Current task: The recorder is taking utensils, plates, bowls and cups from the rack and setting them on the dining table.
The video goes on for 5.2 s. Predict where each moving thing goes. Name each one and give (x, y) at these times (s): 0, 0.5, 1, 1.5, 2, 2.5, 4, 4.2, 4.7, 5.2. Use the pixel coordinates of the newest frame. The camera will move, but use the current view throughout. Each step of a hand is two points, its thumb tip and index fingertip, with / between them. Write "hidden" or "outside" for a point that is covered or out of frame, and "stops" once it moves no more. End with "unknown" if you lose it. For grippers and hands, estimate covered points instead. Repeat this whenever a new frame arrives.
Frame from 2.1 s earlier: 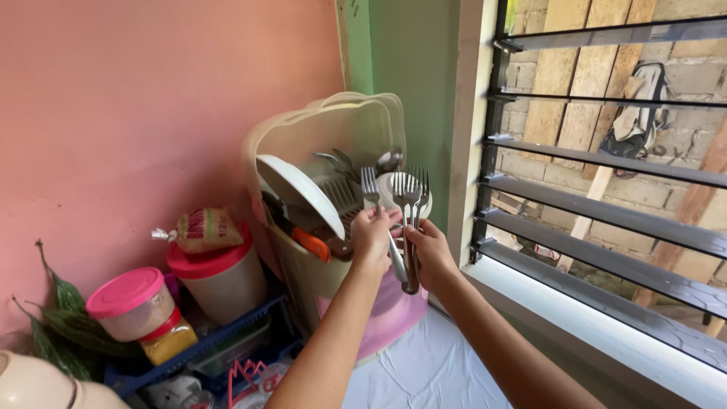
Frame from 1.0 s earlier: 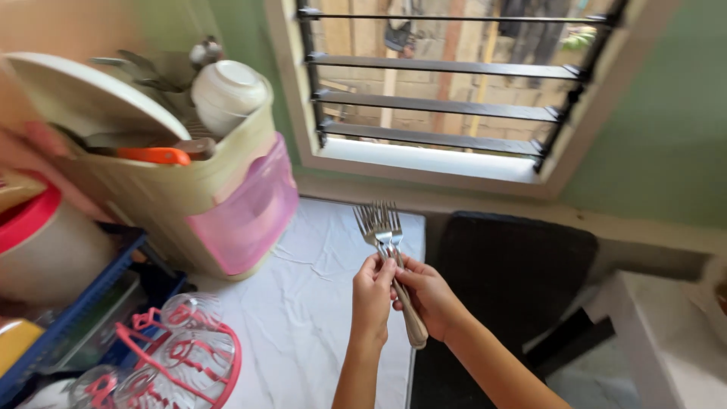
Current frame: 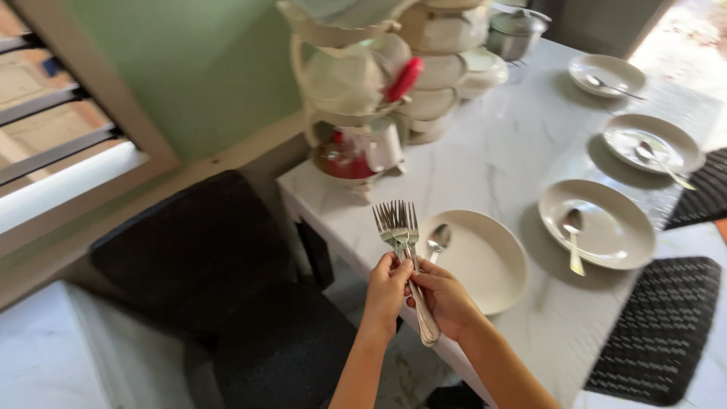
bunch of metal forks: (409, 264) (500, 286) (486, 296) (489, 291) (491, 285) (491, 281) (679, 329) (704, 332) (690, 277) (667, 251)
metal fork: hidden hidden hidden (467, 286) (451, 260) (447, 255) (432, 258) stops
metal fork: hidden hidden hidden hidden hidden hidden (607, 320) (621, 317) (580, 251) (558, 250)
left hand: (408, 262)/(413, 263) (504, 286)/(508, 284) (477, 312)/(462, 293) (478, 309)/(471, 308) (459, 278)/(453, 269) (444, 279)/(444, 274) (667, 338)/(658, 339) (692, 338)/(684, 338) (641, 256)/(633, 255) (604, 250)/(596, 249)
right hand: (414, 271)/(402, 260) (508, 295)/(492, 283) (487, 304)/(476, 294) (485, 293)/(474, 282) (490, 289)/(481, 279) (491, 285)/(481, 276) (678, 331)/(658, 318) (703, 334)/(682, 322) (691, 278)/(673, 269) (669, 251)/(649, 244)

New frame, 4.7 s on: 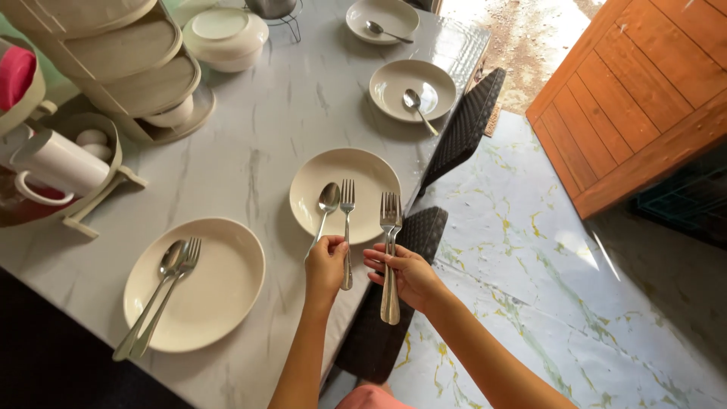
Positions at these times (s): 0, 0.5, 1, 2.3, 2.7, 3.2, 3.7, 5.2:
bunch of metal forks: (390, 252) (385, 223) (388, 218) (387, 215) (419, 190) (470, 150) hidden hidden
metal fork: (346, 231) (346, 228) (340, 222) (333, 223) (318, 236) stops
metal fork: hidden hidden hidden hidden hidden (457, 146) (449, 99) (431, 100)
metal fork: hidden hidden hidden hidden hidden hidden (468, 108) (443, 116)
metal spoon: (323, 218) (323, 218) (329, 209) (311, 227) stops
metal spoon: (419, 111) (419, 111) (419, 111) (419, 111) (419, 111) (419, 111) (419, 111) (407, 99)
left hand: (344, 243)/(343, 242) (343, 233)/(340, 233) (332, 224)/(330, 216) (367, 211)/(360, 215) (421, 204)/(423, 205) (469, 156)/(469, 157) (459, 102)/(454, 104) (415, 114)/(407, 109)
right hand: (388, 254)/(378, 246) (383, 224)/(374, 219) (387, 219)/(376, 215) (385, 213)/(374, 212) (419, 190)/(405, 188) (470, 149)/(457, 146) (466, 108)/(455, 106) (441, 118)/(435, 118)

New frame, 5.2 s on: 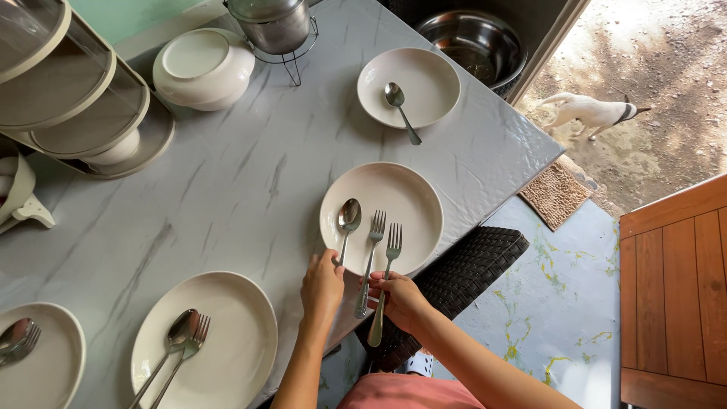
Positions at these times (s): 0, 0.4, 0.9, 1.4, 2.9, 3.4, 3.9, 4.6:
metal fork: (370, 259) (370, 259) (373, 242) (363, 232) stops
metal fork: (385, 278) (384, 277) (386, 271) (392, 254) (444, 130) (426, 109) (419, 96) (407, 105)
metal spoon: (401, 110) (401, 110) (401, 110) (401, 110) (401, 110) (401, 110) (402, 96) (395, 91)
left hand: (339, 268)/(334, 255) (354, 265)/(351, 256) (365, 261)/(361, 255) (359, 264)/(354, 255) (449, 137)/(447, 139) (428, 114)/(426, 113) (420, 104)/(421, 104) (401, 109)/(398, 103)
right hand: (379, 281)/(373, 275) (377, 279)/(371, 272) (381, 271)/(373, 265) (390, 256)/(382, 246) (444, 136)/(432, 135) (432, 114)/(424, 111) (423, 98)/(415, 101) (412, 104)/(404, 105)

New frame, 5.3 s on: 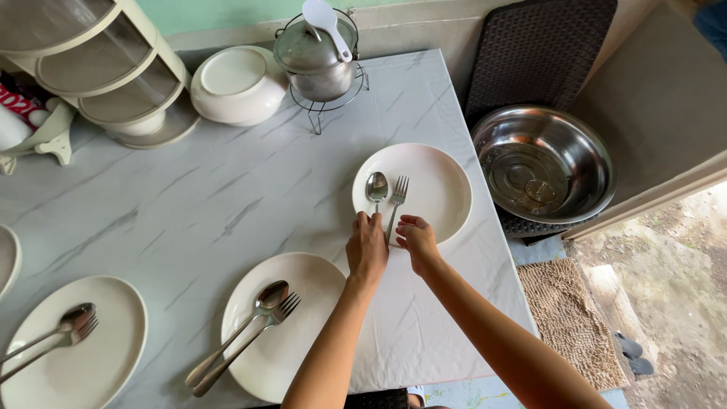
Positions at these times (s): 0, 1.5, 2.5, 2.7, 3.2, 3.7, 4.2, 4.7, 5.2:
left hand: (379, 232)/(377, 222) outside outside outside outside outside outside outside outside
right hand: (401, 227)/(401, 217) outside/(32, 408) outside outside outside outside outside outside outside

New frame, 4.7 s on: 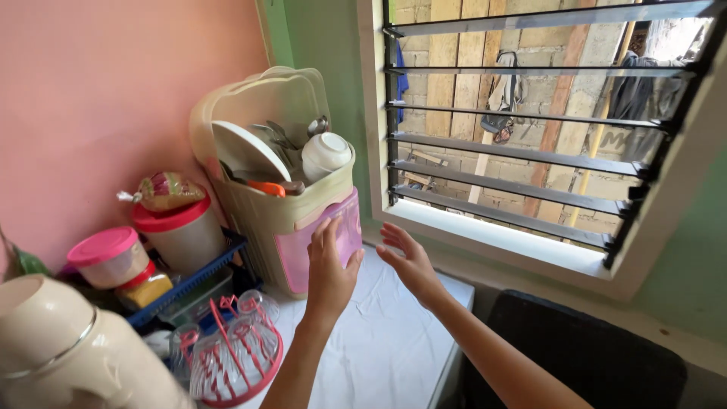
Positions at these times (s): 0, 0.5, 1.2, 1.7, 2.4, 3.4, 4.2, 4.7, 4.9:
white ceramic bowl: (326, 157) (326, 157) (318, 150) (324, 145) (353, 126) (432, 202) outside hidden hidden
left hand: (361, 253)/(338, 217) (328, 183)/(317, 165) (309, 154)/(299, 156) (305, 153)/(298, 158) (313, 157)/(305, 157) (402, 196)/(407, 198) outside outside outside
right hand: (378, 249)/(383, 224) (337, 188)/(353, 163) (313, 162)/(322, 131) (309, 158)/(316, 133) (359, 124)/(381, 126) (465, 209)/(458, 214) outside unknown

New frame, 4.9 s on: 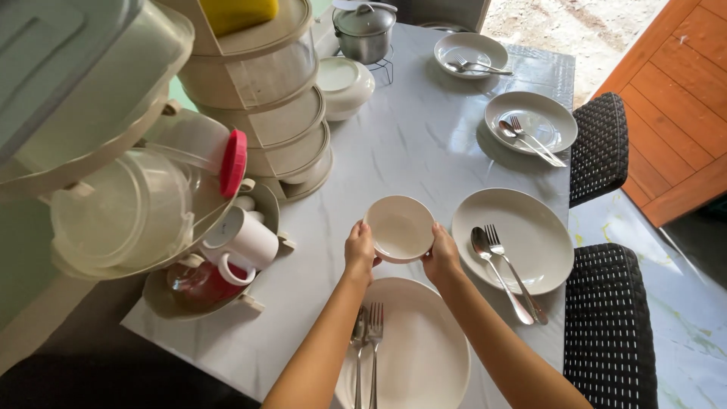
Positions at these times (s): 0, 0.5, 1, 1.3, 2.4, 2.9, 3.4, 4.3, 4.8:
left hand: (364, 226)/(370, 220) (376, 231)/(379, 230) (311, 233)/(322, 220) (175, 289)/(181, 266) unknown
right hand: (438, 225)/(426, 220) (439, 223)/(428, 225) (364, 201)/(358, 193) (213, 252)/(200, 243) unknown

